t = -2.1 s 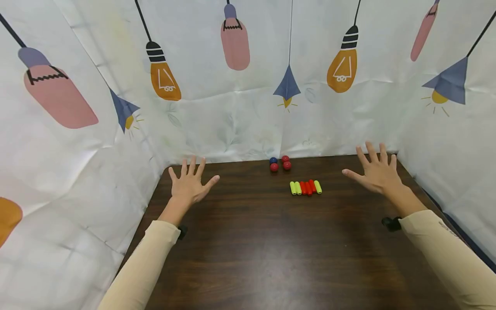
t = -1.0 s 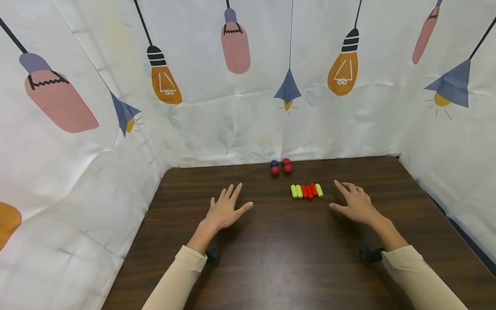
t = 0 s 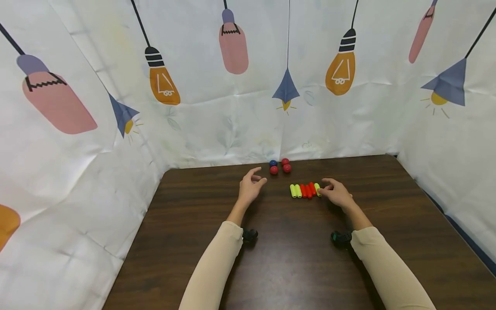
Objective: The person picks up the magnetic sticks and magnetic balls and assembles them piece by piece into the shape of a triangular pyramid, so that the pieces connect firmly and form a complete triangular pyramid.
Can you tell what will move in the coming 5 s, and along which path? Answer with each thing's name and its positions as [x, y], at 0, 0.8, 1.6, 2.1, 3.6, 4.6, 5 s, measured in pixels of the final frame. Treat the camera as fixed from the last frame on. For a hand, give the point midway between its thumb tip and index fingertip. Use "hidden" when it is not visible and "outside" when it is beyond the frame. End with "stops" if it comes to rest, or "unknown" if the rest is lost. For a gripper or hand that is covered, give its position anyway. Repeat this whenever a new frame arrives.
red magnetic ball: [274, 171] [274, 171] [274, 170] [274, 172] [266, 187] [274, 194] [276, 196]
yellow magnetic stick: [317, 189] [325, 189] [326, 190] [326, 190] [315, 190] [290, 199] [289, 199]
left hand: [257, 173] [265, 171] [270, 170] [268, 172] [260, 188] [269, 196] [271, 199]
right hand: [315, 186] [320, 187] [321, 190] [321, 191] [312, 193] [284, 201] [284, 202]

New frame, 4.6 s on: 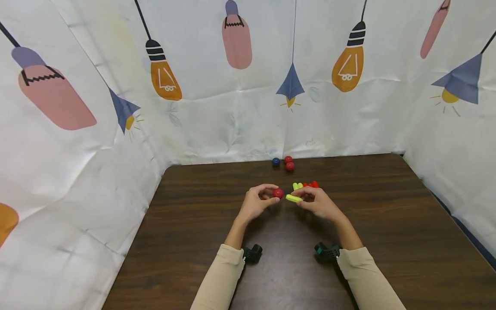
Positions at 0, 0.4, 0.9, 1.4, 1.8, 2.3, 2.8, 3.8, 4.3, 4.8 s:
red magnetic ball: [277, 194] [280, 196] [278, 198] [276, 202] [274, 202] [259, 197] [254, 197] stops
yellow magnetic stick: [294, 199] [292, 199] [291, 199] [289, 201] [286, 200] [271, 195] [265, 195] stops
left hand: [272, 195] [274, 198] [272, 200] [272, 202] [269, 203] [254, 199] [249, 199] stops
right hand: [287, 200] [287, 201] [288, 199] [285, 199] [286, 199] [292, 195] [302, 189] [290, 166] [285, 167] [282, 171]

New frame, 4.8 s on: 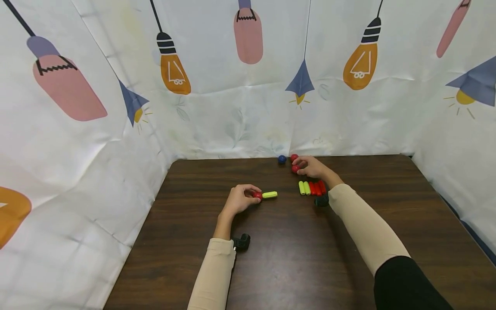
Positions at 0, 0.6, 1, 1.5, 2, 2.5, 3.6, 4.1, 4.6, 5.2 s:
red magnetic ball: [295, 169] [294, 171] [294, 170] [287, 186] [284, 191] [282, 194] [280, 190] stops
right hand: [289, 169] [287, 172] [288, 172] [280, 188] [276, 193] [275, 195] [276, 191] [299, 180] [322, 178] [317, 182]

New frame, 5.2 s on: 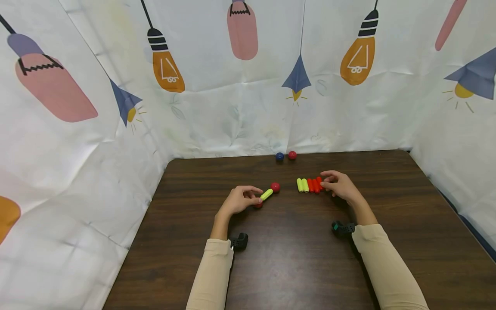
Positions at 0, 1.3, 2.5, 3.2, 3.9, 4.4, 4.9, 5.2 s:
red magnetic stick: [320, 183] [329, 183] [300, 187] [284, 192] [279, 193] stops
right hand: [315, 180] [326, 183] [294, 188] [278, 194] [274, 195] stops

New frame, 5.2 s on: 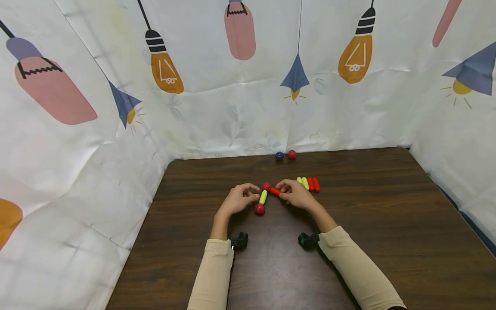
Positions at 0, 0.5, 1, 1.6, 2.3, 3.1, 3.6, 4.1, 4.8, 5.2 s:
red magnetic ball: [260, 209] [262, 215] [264, 218] stops
red magnetic ball: [267, 187] [263, 190] [261, 193] stops
red magnetic ball: [291, 155] [291, 155] [291, 155] [291, 155] [291, 155] [292, 155] [299, 161] [296, 160] [292, 175] [286, 183]
right hand: [271, 194] [268, 196] [266, 195] [264, 194] [286, 165] [284, 156] [291, 164] [287, 163] [282, 178] [277, 186]

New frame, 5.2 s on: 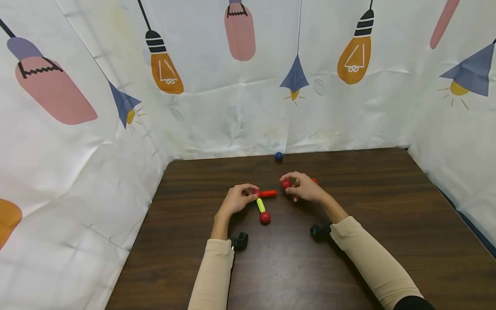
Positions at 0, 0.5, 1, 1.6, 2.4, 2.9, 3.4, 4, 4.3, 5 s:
red magnetic ball: [265, 218] [265, 218] [265, 218] [264, 218] [265, 218] [267, 217] [273, 211] [277, 207] stops
red magnetic ball: [286, 183] [283, 188] [281, 191] [281, 192] [280, 197] [281, 196] [279, 189] [275, 184] stops
right hand: [277, 187] [274, 192] [272, 194] [272, 196] [273, 198] [273, 197] [274, 189] [301, 175] [309, 177] [312, 182]

